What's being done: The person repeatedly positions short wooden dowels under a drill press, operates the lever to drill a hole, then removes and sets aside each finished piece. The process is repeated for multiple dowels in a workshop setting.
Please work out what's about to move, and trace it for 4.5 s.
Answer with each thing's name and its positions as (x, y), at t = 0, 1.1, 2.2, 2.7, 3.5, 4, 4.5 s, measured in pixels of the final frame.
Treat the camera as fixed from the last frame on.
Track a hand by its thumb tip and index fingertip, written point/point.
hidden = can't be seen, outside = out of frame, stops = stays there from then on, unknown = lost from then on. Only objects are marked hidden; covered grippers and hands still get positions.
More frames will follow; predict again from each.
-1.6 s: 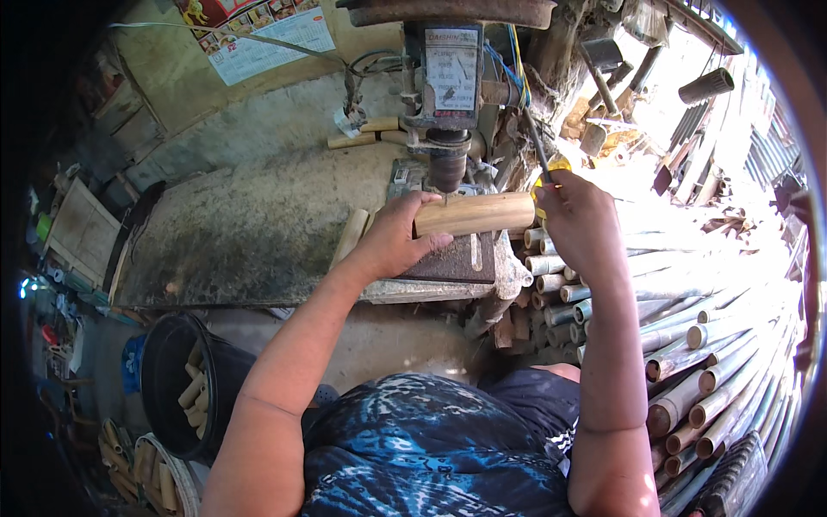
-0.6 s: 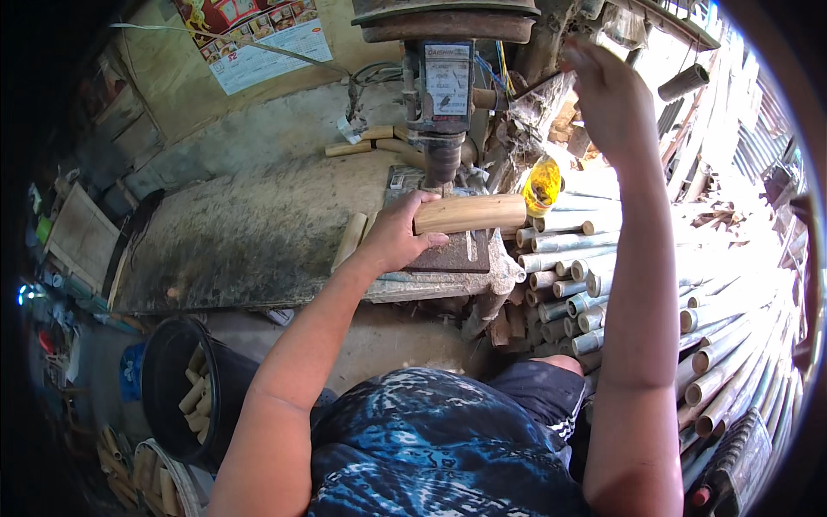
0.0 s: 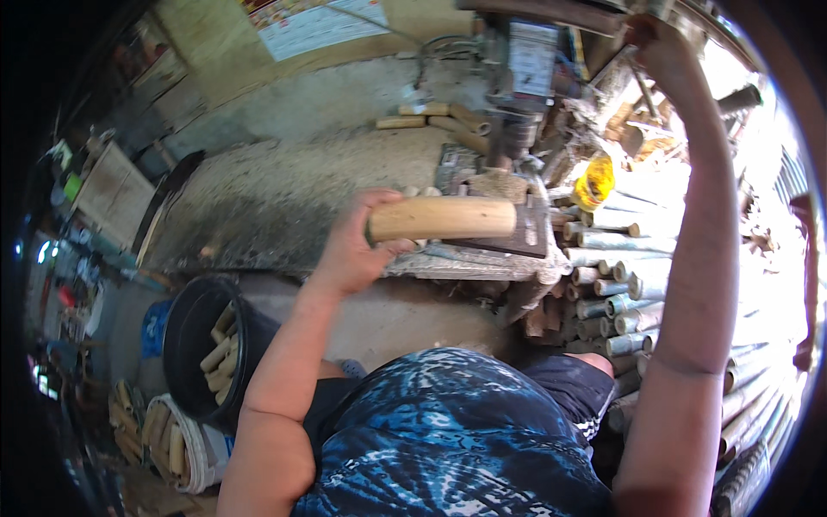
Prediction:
short bamboo tube: (410, 194) (400, 212) (481, 199) stops
drill press feed lever with red grip: (612, 62) (618, 60) (609, 62) (621, 94) (619, 125) (579, 123) (614, 111)
left hand: (405, 244)/(388, 199) (407, 234)/(382, 220) (458, 214)/(443, 186) (453, 209)/(441, 189) (459, 209)/(444, 190) stops
right hand: (642, 47)/(626, 18) (655, 49)/(641, 20) (641, 25)/(638, 29) (655, 92)/(657, 87) (640, 148)/(645, 146) (572, 150)/(585, 151) (649, 136)/(647, 137)

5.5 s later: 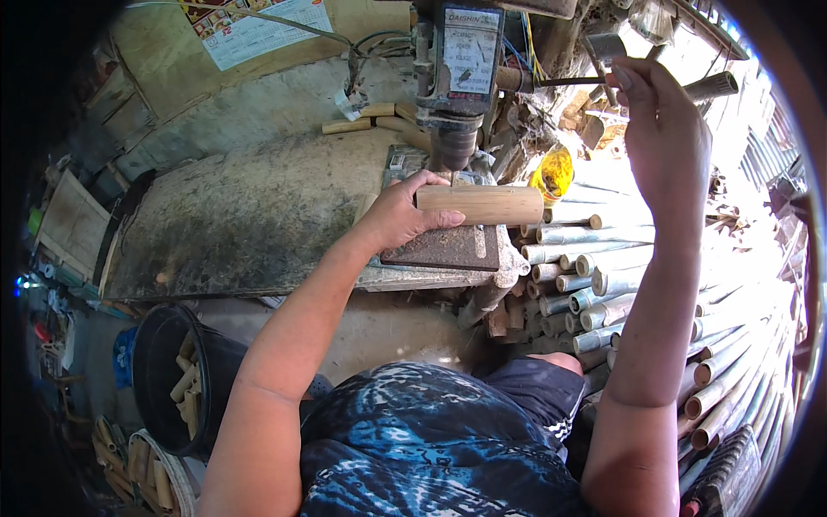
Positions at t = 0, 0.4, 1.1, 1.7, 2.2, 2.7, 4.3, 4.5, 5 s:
short bamboo tube: (479, 206) (479, 205) (478, 204) (480, 202) (191, 290) hidden hidden hidden hidden
short bamboo tube: (362, 251) (362, 251) (362, 251) (362, 251) (362, 251) (362, 251) (421, 209) stops
drill press feed lever with red grip: (576, 81) (570, 112) (524, 101) (567, 60) (584, 59) (597, 58) (561, 53) (562, 54) (569, 68)
left hand: (461, 222)/(442, 190) (462, 219)/(443, 188) (460, 220)/(441, 186) (460, 222)/(443, 182) (171, 301)/(168, 292) (169, 311)/(155, 314) (398, 232)/(385, 201) stops
right hand: (623, 67)/(618, 64) (602, 143)/(605, 136) (515, 122)/(528, 120) (605, 39)/(596, 32) unknown

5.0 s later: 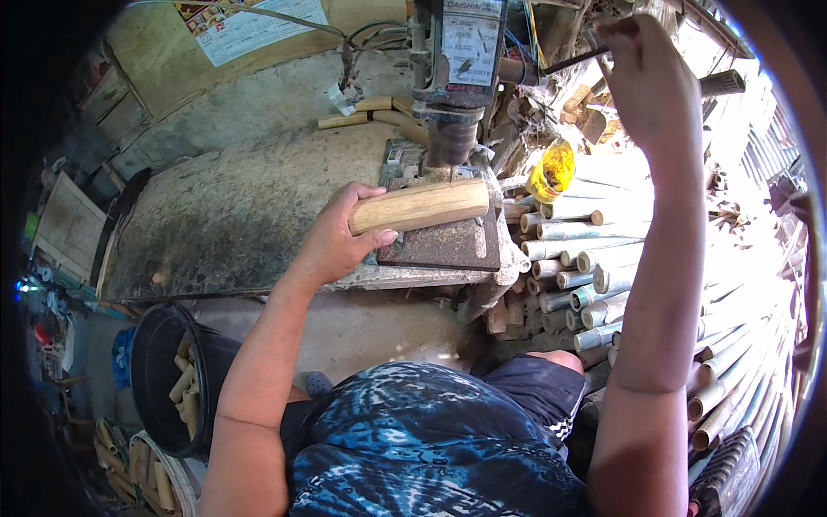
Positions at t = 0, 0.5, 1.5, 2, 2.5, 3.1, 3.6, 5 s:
short bamboo tube: (419, 207) (418, 208) (419, 207) (450, 201) (482, 201) (480, 200) (480, 199) (140, 360)
drill press feed lever with red grip: (575, 61) (580, 103) (530, 98) (573, 63) (578, 60) (566, 108) (529, 94) hidden
left hand: (393, 236)/(380, 196) (391, 237)/(380, 198) (392, 235)/(380, 198) (423, 228)/(409, 187) (453, 226)/(438, 184) (453, 223)/(435, 185) (455, 223)/(438, 183) (138, 366)/(131, 366)
right hand: (621, 35)/(621, 34) (606, 123)/(619, 121) (513, 123)/(536, 121) (612, 39)/(619, 47) (617, 35)/(617, 35) (592, 151)/(594, 148) (513, 116)/(520, 111) unknown

